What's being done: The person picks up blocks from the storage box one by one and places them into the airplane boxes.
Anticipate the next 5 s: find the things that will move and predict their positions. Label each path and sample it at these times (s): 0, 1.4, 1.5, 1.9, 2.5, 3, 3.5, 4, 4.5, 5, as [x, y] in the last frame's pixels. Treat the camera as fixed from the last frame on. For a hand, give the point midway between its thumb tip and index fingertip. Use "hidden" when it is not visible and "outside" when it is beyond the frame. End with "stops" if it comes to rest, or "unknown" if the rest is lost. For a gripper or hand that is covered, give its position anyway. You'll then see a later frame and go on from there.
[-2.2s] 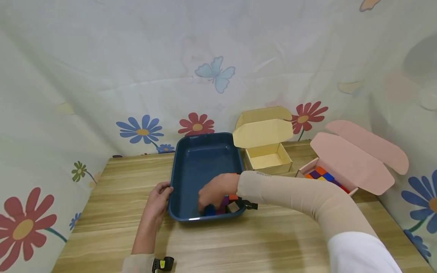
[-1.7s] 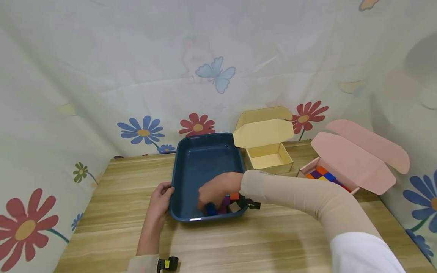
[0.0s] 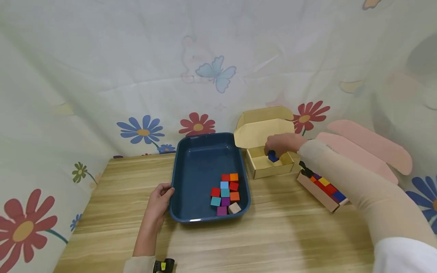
dark blue block: [273, 156] [282, 161] stops
right hand: [267, 156] [275, 162] [275, 163] [274, 162] [249, 162] [217, 182] [209, 201] [212, 200] [215, 195] [215, 189]

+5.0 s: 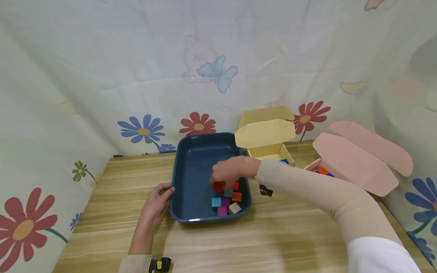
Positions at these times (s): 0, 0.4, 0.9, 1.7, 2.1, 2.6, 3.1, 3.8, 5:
red block: [218, 186] [231, 166] [250, 147] [270, 144] [276, 153] [276, 157] [278, 160] stops
right hand: [216, 188] [226, 167] [246, 148] [265, 145] [270, 153] [271, 154] [275, 159] [262, 152] [212, 206]

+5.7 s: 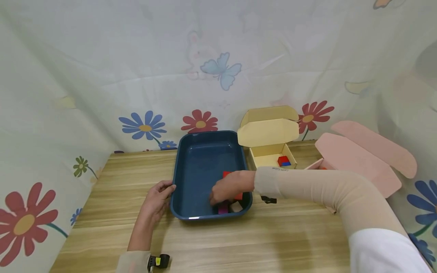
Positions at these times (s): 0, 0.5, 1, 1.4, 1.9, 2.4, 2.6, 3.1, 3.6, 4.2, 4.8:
teal block: hidden [217, 197] [222, 175] [227, 157] [237, 150] [258, 148] [265, 149] [275, 149] [278, 154] hidden hidden
right hand: [219, 202] [211, 197] [204, 166] [217, 159] [231, 152] [249, 149] [256, 151] [268, 151] [272, 151] [276, 152] [278, 156]

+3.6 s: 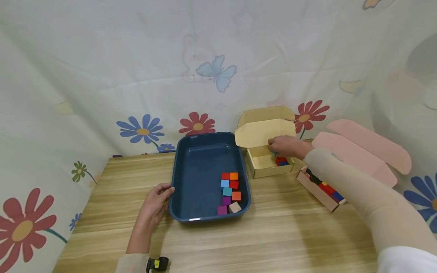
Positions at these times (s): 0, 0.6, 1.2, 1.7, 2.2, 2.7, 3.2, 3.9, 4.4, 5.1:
red-orange block: [225, 176] [225, 176] [225, 176] [225, 176] [225, 176] [225, 176] [225, 176] [226, 178] [225, 178] [223, 165]
right hand: [269, 152] [274, 152] [275, 155] [266, 151] [234, 157] [207, 172] [208, 173] [217, 181] [218, 177] [216, 170]

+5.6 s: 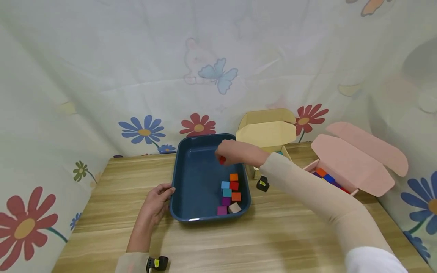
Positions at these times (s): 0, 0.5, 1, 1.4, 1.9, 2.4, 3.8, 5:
red-orange block: [223, 159] [239, 153] [253, 148] [261, 149] [270, 158] [271, 165] [275, 166] [275, 166]
right hand: [218, 164] [233, 154] [246, 150] [254, 150] [265, 161] [267, 165] [262, 161] [215, 194]

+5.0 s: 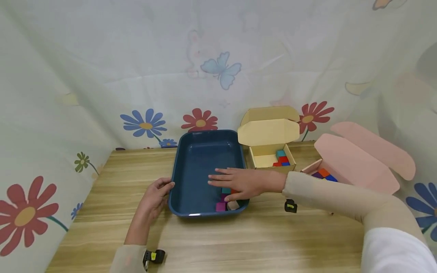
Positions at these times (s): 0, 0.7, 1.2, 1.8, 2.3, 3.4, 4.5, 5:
magenta-purple block: [221, 206] hidden hidden hidden [223, 198] [242, 163] [274, 150] [274, 157]
right hand: [214, 190] [210, 209] [215, 207] [214, 205] [212, 199] [235, 166] [270, 153] [269, 162]

